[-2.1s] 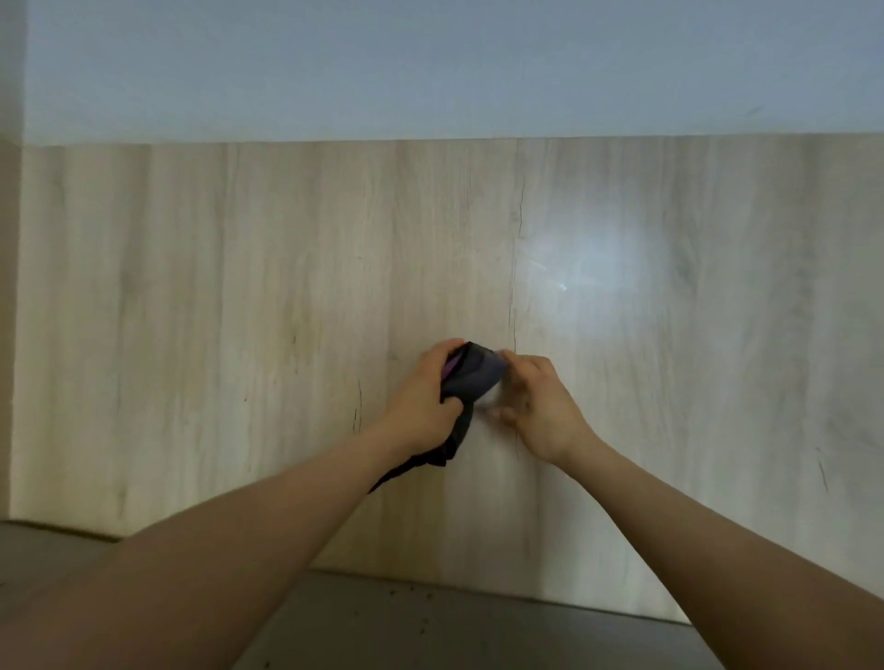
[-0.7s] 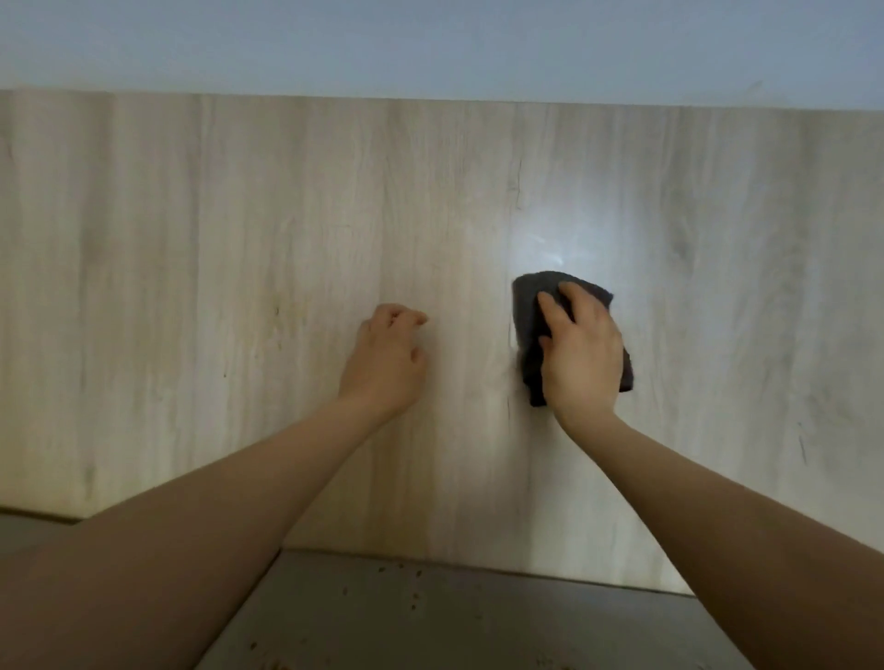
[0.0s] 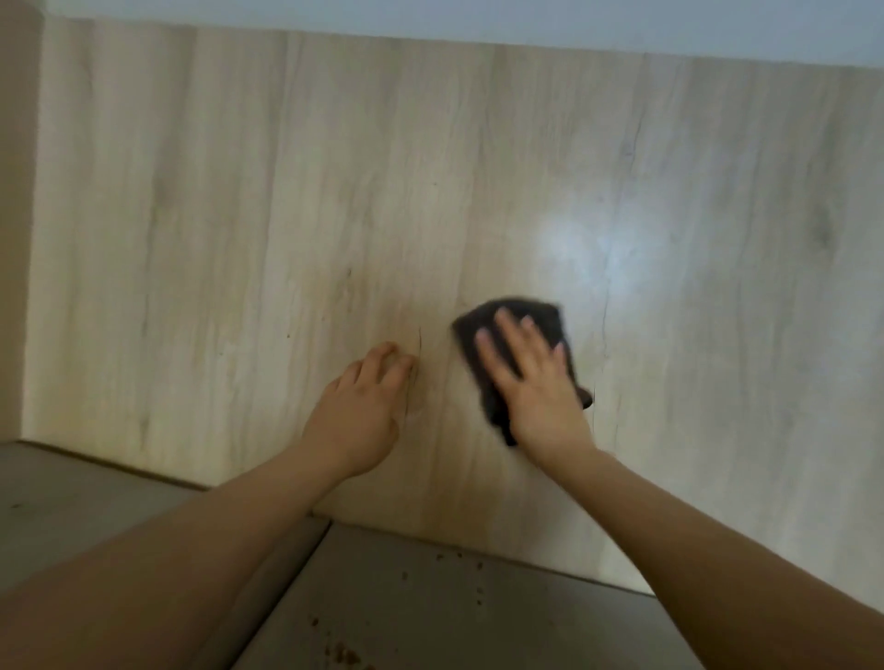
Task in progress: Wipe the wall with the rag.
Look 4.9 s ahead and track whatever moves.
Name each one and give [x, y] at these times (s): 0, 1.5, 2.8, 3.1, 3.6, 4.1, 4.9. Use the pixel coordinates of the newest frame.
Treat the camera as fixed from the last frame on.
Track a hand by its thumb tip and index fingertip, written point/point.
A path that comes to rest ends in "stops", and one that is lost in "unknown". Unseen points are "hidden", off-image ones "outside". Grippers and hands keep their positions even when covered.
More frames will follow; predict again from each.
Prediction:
dark gray rag: [519, 359] [471, 372] [489, 509] [487, 510] [373, 487] [366, 486] [367, 378]
left hand: [398, 412]/[416, 346] [345, 491]/[363, 457] [357, 548]/[371, 540] [355, 548]/[371, 542] [288, 511]/[302, 505] [259, 535]/[279, 520] [269, 390]/[293, 338]
right hand: [501, 402]/[485, 324] [466, 402]/[428, 351] [497, 551]/[439, 534] [501, 548]/[438, 529] [369, 517]/[316, 503] [365, 521]/[313, 492] [363, 399]/[315, 368]

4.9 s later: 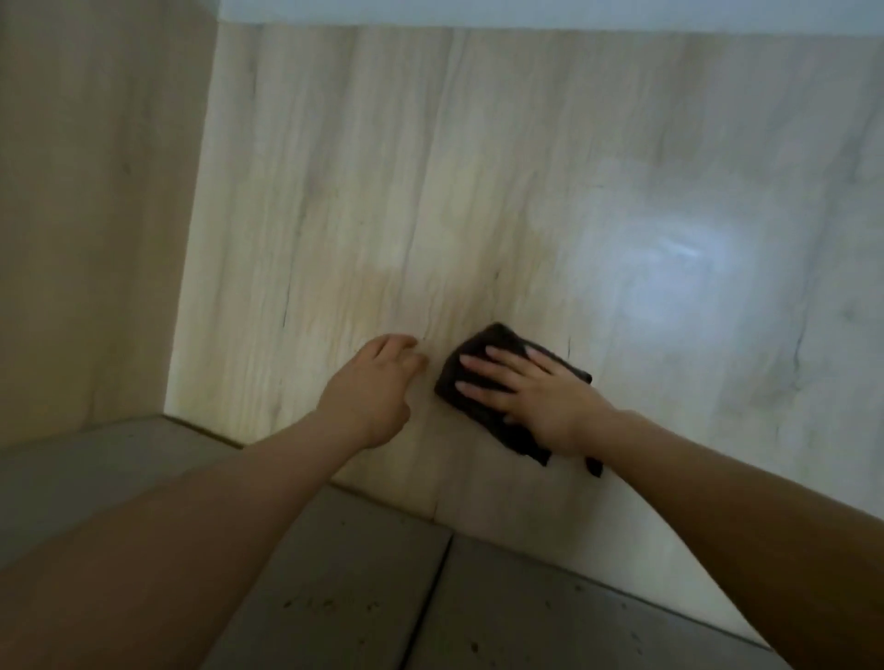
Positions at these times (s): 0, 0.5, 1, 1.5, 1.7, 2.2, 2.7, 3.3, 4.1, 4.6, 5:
dark gray rag: [507, 387] [533, 309] [578, 223] [545, 122] [619, 92] [495, 77] [448, 130] [474, 224] [464, 321] [447, 372] [426, 378]
left hand: [408, 391]/[432, 339] [420, 341]/[433, 268] [458, 245]/[471, 167] [425, 195]/[440, 116] [419, 189]/[427, 118] [509, 17]/[494, 32] [481, 119]/[443, 73] [521, 223]/[475, 171] [496, 347]/[476, 276] [442, 380]/[446, 320] [388, 375]/[411, 327]
right hand: [500, 408]/[455, 372] [522, 323]/[483, 282] [559, 241]/[541, 182] [520, 133]/[518, 75] [577, 101]/[603, 45] [516, 103]/[498, 49] [600, 165]/[591, 115] [578, 237]/[574, 203] [570, 379]/[566, 321] [523, 406]/[517, 353] [398, 365]/[404, 314]

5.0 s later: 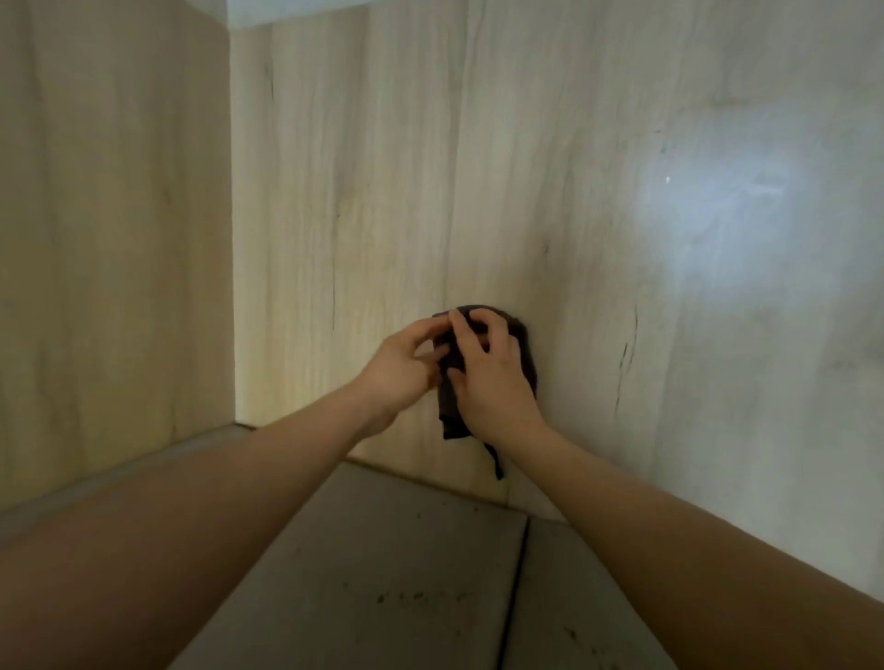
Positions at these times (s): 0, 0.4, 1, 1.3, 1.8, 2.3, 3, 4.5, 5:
dark gray rag: [483, 366] [567, 366] [510, 469] [451, 432] [429, 407] [451, 378] [530, 226] [364, 57] [270, 87]
left hand: [444, 367]/[462, 316] [391, 489]/[409, 455] [363, 517]/[380, 493] [367, 517]/[383, 491] [367, 518]/[381, 493] [367, 514]/[380, 490] [460, 310]/[468, 296] [384, 35]/[333, 52] [267, 67]/[233, 86]
right hand: [453, 356]/[453, 303] [568, 424]/[528, 362] [507, 504]/[458, 485] [444, 462]/[405, 443] [427, 436]/[385, 415] [451, 402]/[406, 371] [532, 268]/[486, 201] outside/[418, 16] outside/[398, 10]

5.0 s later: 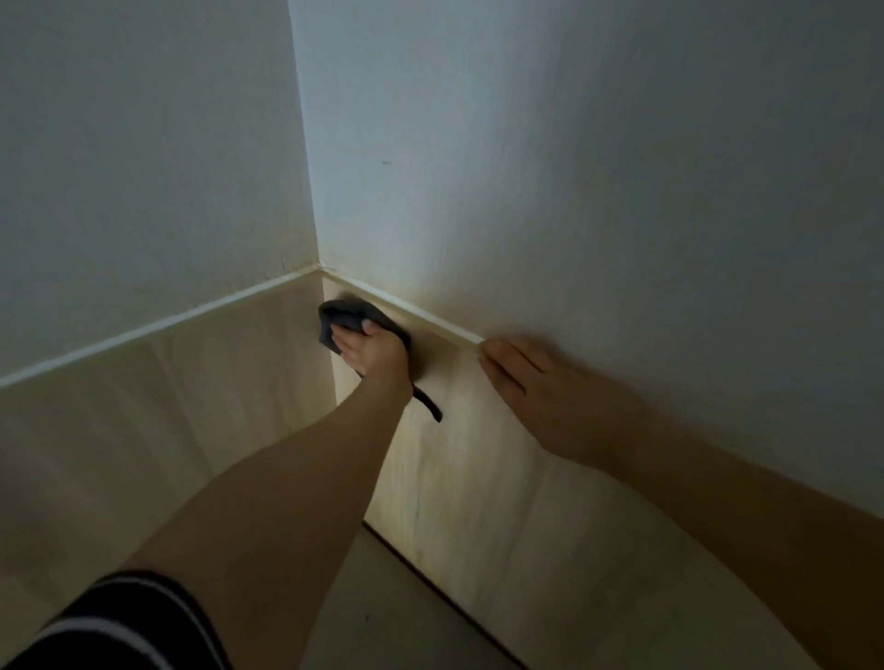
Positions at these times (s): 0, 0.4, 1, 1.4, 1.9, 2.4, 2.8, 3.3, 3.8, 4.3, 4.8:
dark gray rag: [363, 329] [350, 312] [417, 379] [464, 406] [488, 421] [483, 428] [512, 441] [387, 398] [358, 385] [368, 341] [482, 400]
left hand: [359, 322]/[330, 325] [351, 303]/[319, 304] [419, 361]/[382, 365] [477, 395]/[427, 391] [514, 420]/[461, 400] [505, 417]/[456, 406] [525, 442]/[500, 418] [396, 396]/[368, 378] [362, 381]/[335, 372] [375, 338]/[344, 323] [506, 421]/[461, 380]
right hand: [527, 381]/[492, 346] [519, 383]/[489, 353] [518, 381]/[492, 353] [512, 385]/[498, 355] [525, 397]/[510, 367] [634, 458]/[581, 422] [593, 518]/[563, 465] [478, 457]/[466, 429] [457, 446]/[448, 425] [467, 449]/[456, 424] [556, 483]/[542, 456]

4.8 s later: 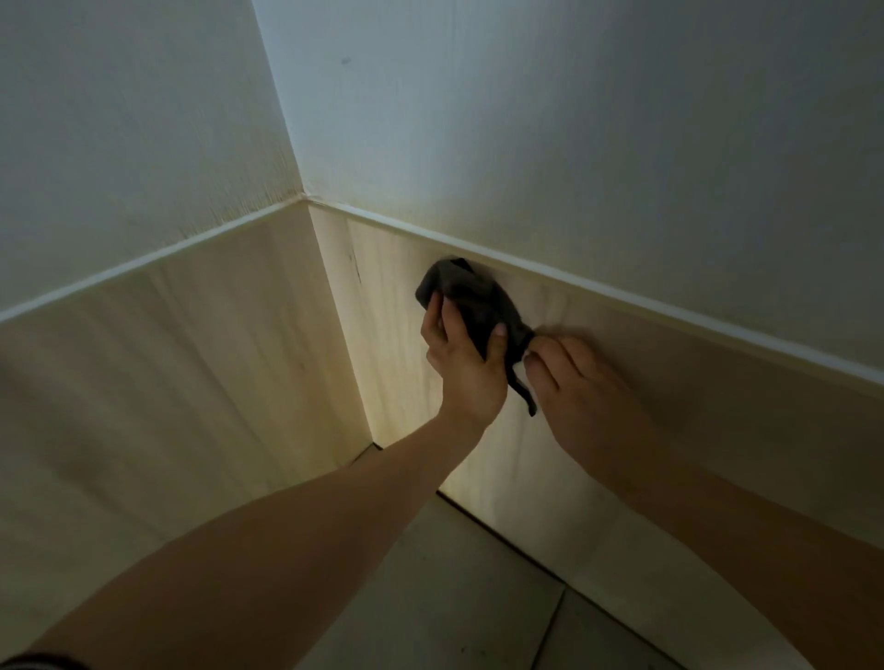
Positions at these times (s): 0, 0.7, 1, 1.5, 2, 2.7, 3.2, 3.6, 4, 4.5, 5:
dark gray rag: [472, 307] [527, 386] [492, 391] [448, 375] [412, 359] [356, 301] [363, 341] [392, 363] [472, 411] [499, 395] [395, 355]
left hand: [497, 324]/[451, 290] [480, 418]/[475, 372] [367, 427]/[376, 375] [300, 406]/[325, 371] [273, 397]/[290, 362] [272, 405]/[288, 366] [300, 435]/[313, 398] [299, 437]/[307, 399] [347, 457]/[355, 425] [355, 487]/[375, 452] [326, 526]/[340, 486]
right hand: [546, 374]/[533, 353] [544, 434]/[502, 391] [497, 420]/[466, 385] [463, 410]/[428, 376] [416, 387]/[407, 361] [358, 337]/[330, 307] [361, 370]/[336, 345] [392, 394]/[368, 374] [481, 444]/[465, 415] [508, 438]/[481, 402] [396, 386]/[366, 349]

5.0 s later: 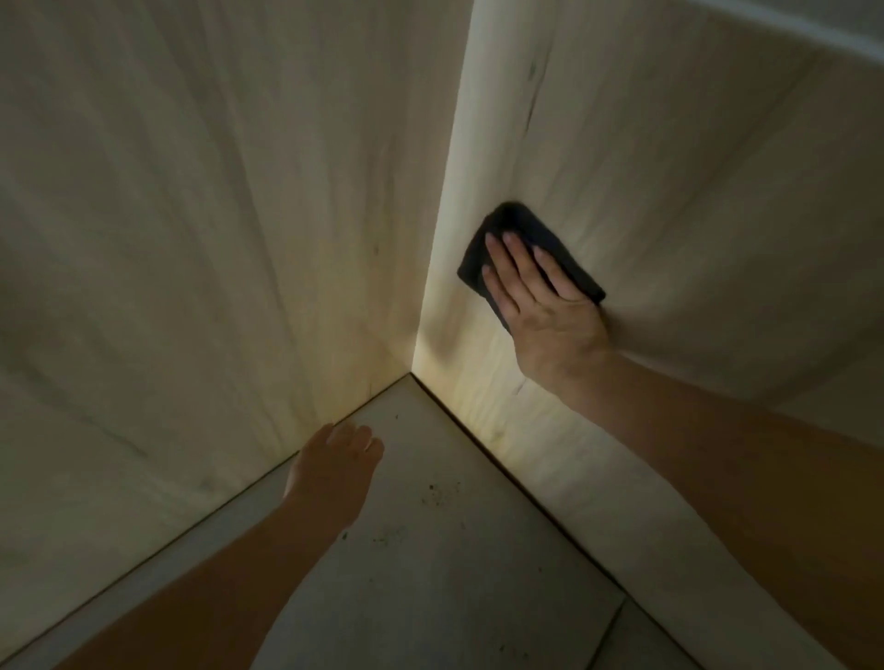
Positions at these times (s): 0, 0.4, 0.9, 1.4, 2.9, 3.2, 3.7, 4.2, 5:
dark gray rag: [524, 265] [449, 295] [430, 364] [455, 393] [452, 392] [482, 358] [495, 376] [525, 372] [528, 335]
left hand: [360, 470]/[384, 423] [362, 462]/[376, 424] [375, 457]/[375, 433] [373, 460]/[371, 432] [371, 463]/[369, 436] [374, 462]/[373, 431] [373, 463]/[374, 427] [370, 467]/[375, 425] [374, 458]/[377, 421]
right hand: [509, 311]/[484, 246] [442, 331]/[415, 293] [422, 394]/[404, 368] [440, 423]/[426, 401] [439, 416]/[421, 385] [468, 385]/[457, 345] [478, 399]/[466, 357] [507, 394]/[496, 348] [511, 357]/[501, 308]

